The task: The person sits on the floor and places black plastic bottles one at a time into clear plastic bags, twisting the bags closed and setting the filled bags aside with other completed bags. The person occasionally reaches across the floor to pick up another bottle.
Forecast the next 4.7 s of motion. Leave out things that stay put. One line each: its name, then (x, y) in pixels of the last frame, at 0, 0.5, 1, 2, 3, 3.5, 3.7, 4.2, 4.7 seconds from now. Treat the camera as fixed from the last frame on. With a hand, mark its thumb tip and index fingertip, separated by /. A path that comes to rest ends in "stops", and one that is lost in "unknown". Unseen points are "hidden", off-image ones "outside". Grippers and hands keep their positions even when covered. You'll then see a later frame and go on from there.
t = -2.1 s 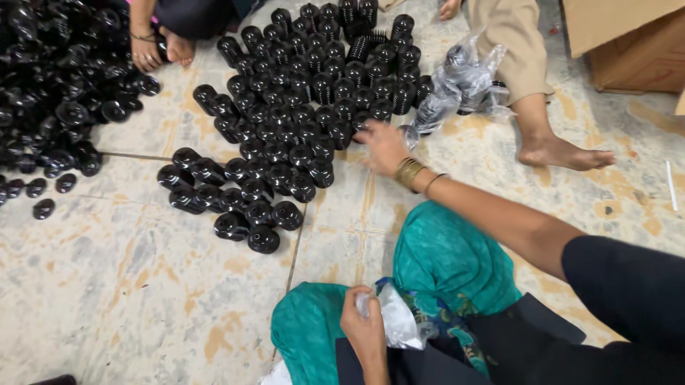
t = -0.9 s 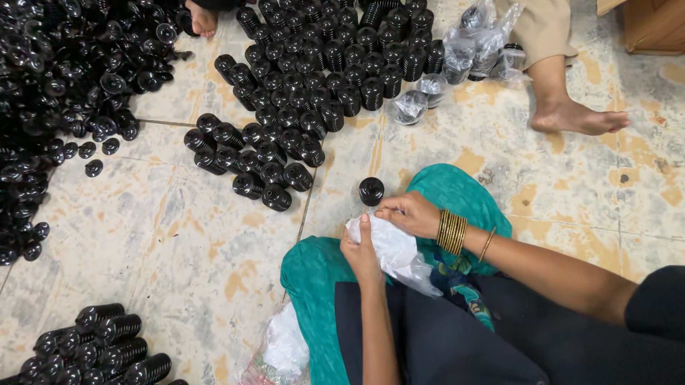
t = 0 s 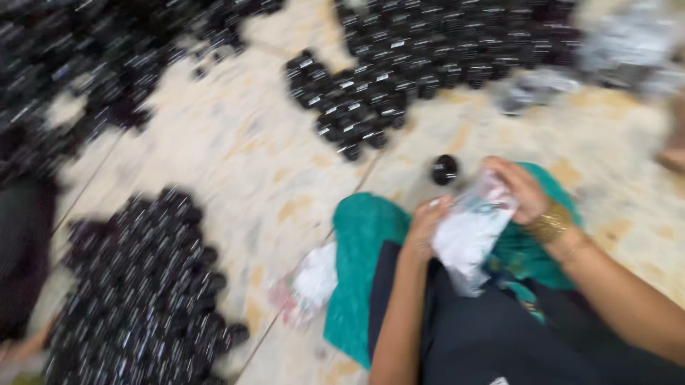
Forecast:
bunch of clear plastic bags: (460, 244) (450, 250) (464, 255) (460, 246) (461, 231) (451, 224) (447, 228) (447, 237) (447, 244)
clear plastic bag: (487, 198) (460, 201) (451, 219) (448, 218) (453, 188) (445, 188) (443, 183) (442, 192) (444, 199)
left hand: (448, 196)/(447, 204) (436, 203)/(435, 198) (438, 208)/(433, 212) (443, 203)/(443, 205) (434, 183)/(436, 183) (429, 173)/(429, 178) (425, 180)/(424, 182) (433, 195)/(422, 191) (435, 208)/(423, 200)
right hand: (498, 176)/(487, 164) (479, 174)/(474, 180) (463, 196)/(461, 195) (459, 207)/(457, 204) (465, 157)/(465, 155) (453, 168)/(452, 164) (451, 171)/(451, 167) (452, 176)/(450, 172) (455, 180)/(452, 172)

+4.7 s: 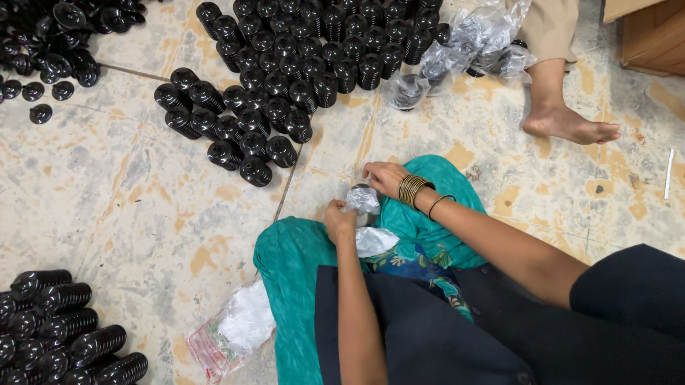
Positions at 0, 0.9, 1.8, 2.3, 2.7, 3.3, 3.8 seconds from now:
black ribbed plastic bottle: (362, 200) (364, 200) (363, 201) (399, 106) stops
black ribbed plastic bottle: (299, 126) (299, 126) (299, 126) (299, 126) (281, 115) (348, 179) (356, 183)
bunch of clear plastic bags: (375, 242) (373, 239) (373, 240) (262, 314) hidden hidden hidden
bunch of clear plastic bags: (245, 318) (245, 318) (245, 318) (269, 302) (291, 287) (322, 266) (369, 243)
clear plastic bag: (362, 200) (363, 197) (361, 201) (402, 103) (397, 107) stops
left hand: (356, 209)/(343, 204) (351, 205)/(347, 202) (355, 208)/(343, 204) (238, 292)/(224, 285) unknown
right hand: (367, 180)/(362, 173) (378, 185)/(369, 177) (364, 191)/(351, 175) (358, 128)/(348, 103) (289, 134)/(276, 130) (351, 190)/(335, 184) (352, 215)/(349, 207)

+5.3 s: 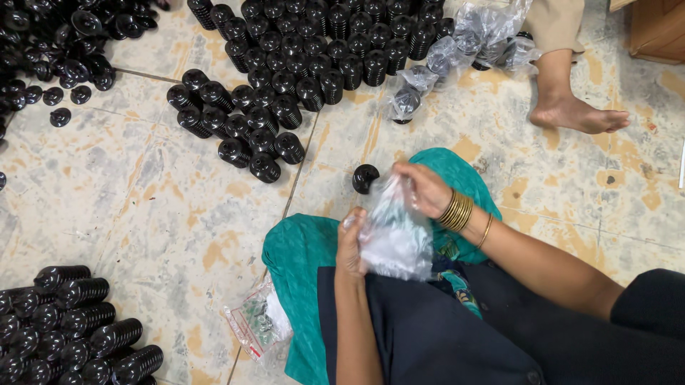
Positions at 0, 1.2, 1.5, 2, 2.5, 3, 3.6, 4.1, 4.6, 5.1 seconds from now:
black ribbed plastic bottle: (365, 179) (365, 179) (365, 179) (365, 179) (365, 179) (361, 181) (381, 134) (397, 98) stops
black ribbed plastic bottle: (289, 148) (289, 148) (289, 148) (289, 148) (289, 148) (289, 148) (289, 148) (298, 160) (342, 181) (342, 181)
bunch of clear plastic bags: (394, 248) (371, 255) (388, 257) (385, 227) (372, 222) (366, 230) (366, 233) (352, 226) (365, 229) (370, 231)
clear plastic bag: (392, 205) (377, 232) (384, 213) (368, 189) (363, 190) (359, 186) (378, 140) (397, 96) stops
left hand: (366, 210)/(365, 216) (336, 216)/(344, 207) (349, 221)/(361, 218) (349, 186)/(349, 186) (342, 181)/(340, 184) (353, 190)/(341, 189) (347, 231)/(342, 210) (335, 222)/(328, 204) (346, 206)/(340, 206) (341, 201)/(346, 203)
right hand: (397, 170)/(391, 178) (372, 203)/(368, 201) (398, 180)/(390, 181) (364, 161)/(363, 158) (364, 173)/(362, 169) (356, 186)/(350, 169) (351, 111)/(344, 89) (306, 172)/(294, 150) (355, 194)/(353, 183) (361, 203)/(366, 205)

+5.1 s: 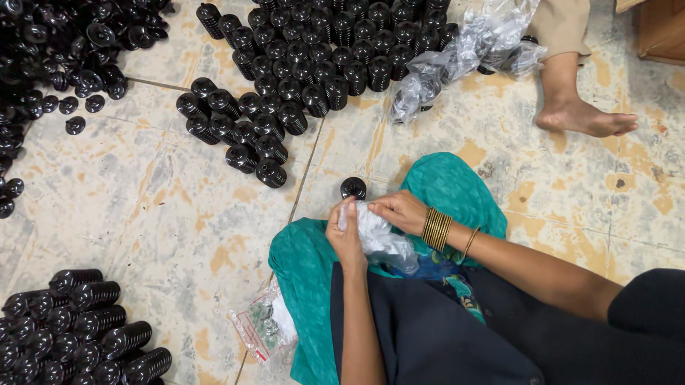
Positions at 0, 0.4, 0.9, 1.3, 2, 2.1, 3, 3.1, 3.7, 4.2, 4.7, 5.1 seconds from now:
black ribbed plastic bottle: (353, 189) (353, 189) (353, 189) (353, 189) (353, 189) (353, 189) (353, 189) (353, 189) (364, 204) (411, 108) (426, 112) (426, 112)
black ribbed plastic bottle: (336, 92) (336, 92) (336, 92) (336, 92) (336, 92) (336, 92) (336, 92) (336, 92) (336, 92) (336, 92) (337, 89) (355, 160)
bunch of clear plastic bags: (380, 237) (379, 236) (385, 248) (383, 255) (373, 236) (371, 235) (371, 236) (372, 236) (368, 250) (365, 263) (362, 259) (372, 252)
clear plastic bag: hidden hidden (371, 217) (383, 210) (362, 201) (362, 200) (360, 200) (360, 200) (358, 209) (406, 111) (426, 109) (426, 109)
left hand: (351, 207)/(356, 210) (353, 206)/(356, 212) (355, 208)/(354, 219) (358, 216)/(367, 210) (337, 187)/(333, 190) (337, 186)/(333, 190) (337, 185)/(340, 190) (337, 190)/(339, 195) (355, 197)/(344, 195) (346, 233)/(342, 225) (335, 249)/(335, 229) (340, 221)/(342, 214)
right hand: (371, 209)/(376, 211) (370, 210)/(371, 209) (378, 195)/(375, 202) (383, 183)/(378, 184) (360, 174)/(352, 171) (360, 175)/(352, 173) (358, 180)/(358, 180) (360, 181)/(359, 180) (370, 213)/(350, 188) (407, 116)/(399, 99) (330, 104)/(329, 72) (356, 172)/(349, 148)

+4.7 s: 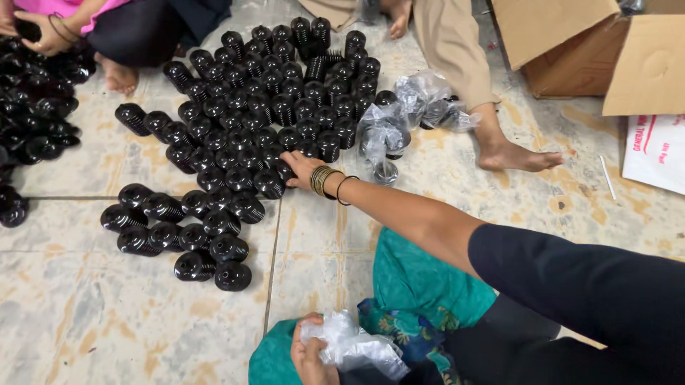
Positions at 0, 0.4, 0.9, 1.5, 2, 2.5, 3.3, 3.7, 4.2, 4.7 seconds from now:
black ribbed plastic bottle: (289, 169) (323, 238) (343, 271) stops
bunch of clear plastic bags: (355, 344) (364, 334) (377, 328) (381, 334) (382, 348) (378, 319) (374, 320) (370, 309) (376, 319) (377, 320)
clear plastic bag: hidden hidden hidden hidden (382, 301) (364, 283) (359, 311) (355, 293) (360, 290) (360, 281)
left hand: (323, 342)/(318, 318) (322, 309)/(322, 299) (335, 296)/(338, 301) (345, 296)/(342, 296) (347, 293)/(355, 292) (329, 265)/(326, 265) (306, 265)/(303, 263) (314, 258)/(314, 262) (336, 277)/(328, 276) (338, 282)/(327, 280)
right hand: (284, 184)/(276, 153) (326, 248)/(313, 225) (345, 296)/(341, 287) (352, 284)/(347, 283) (360, 245)/(361, 256) (343, 243)/(333, 237) (332, 244)/(326, 240) (333, 251)/(326, 250) (348, 255)/(335, 252) (352, 256)/(336, 247)

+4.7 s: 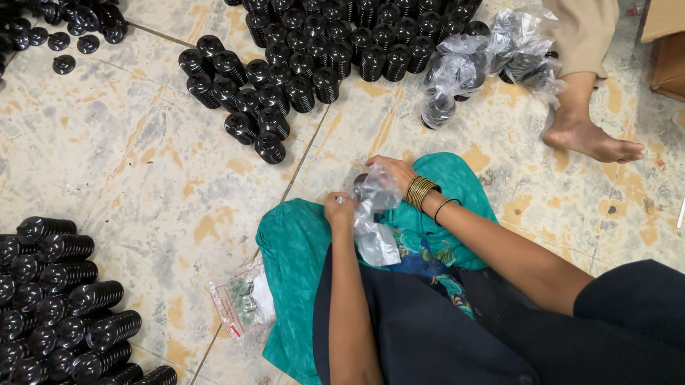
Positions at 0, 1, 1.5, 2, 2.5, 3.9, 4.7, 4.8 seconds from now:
black ribbed plastic bottle: (365, 187) (373, 189) (385, 138) (433, 92) stops
black ribbed plastic bottle: (371, 63) (371, 63) (371, 63) (374, 62) (362, 121) (363, 177) stops
bunch of clear plastic bags: (377, 242) (377, 239) (360, 247) (359, 238) (357, 231) (375, 232) (384, 230) (380, 222)
clear plastic bag: (376, 190) (374, 196) (384, 143) (437, 86) stops
clear plastic bag: hidden hidden hidden hidden hidden (361, 214) (371, 199) (369, 198)
left hand: (356, 196)/(346, 191) (354, 194)/(347, 192) (350, 199)/(345, 199) (334, 225)/(335, 204) (328, 204)/(331, 198) (351, 204)/(355, 212) (350, 192)/(347, 186) (351, 192)/(347, 186)
right hand: (377, 177)/(366, 162) (371, 180)/(371, 167) (381, 156)/(365, 143) (371, 73)/(375, 41) (363, 131)/(359, 111) (372, 204)/(378, 211) (375, 171)/(362, 159) (370, 171)/(356, 159)

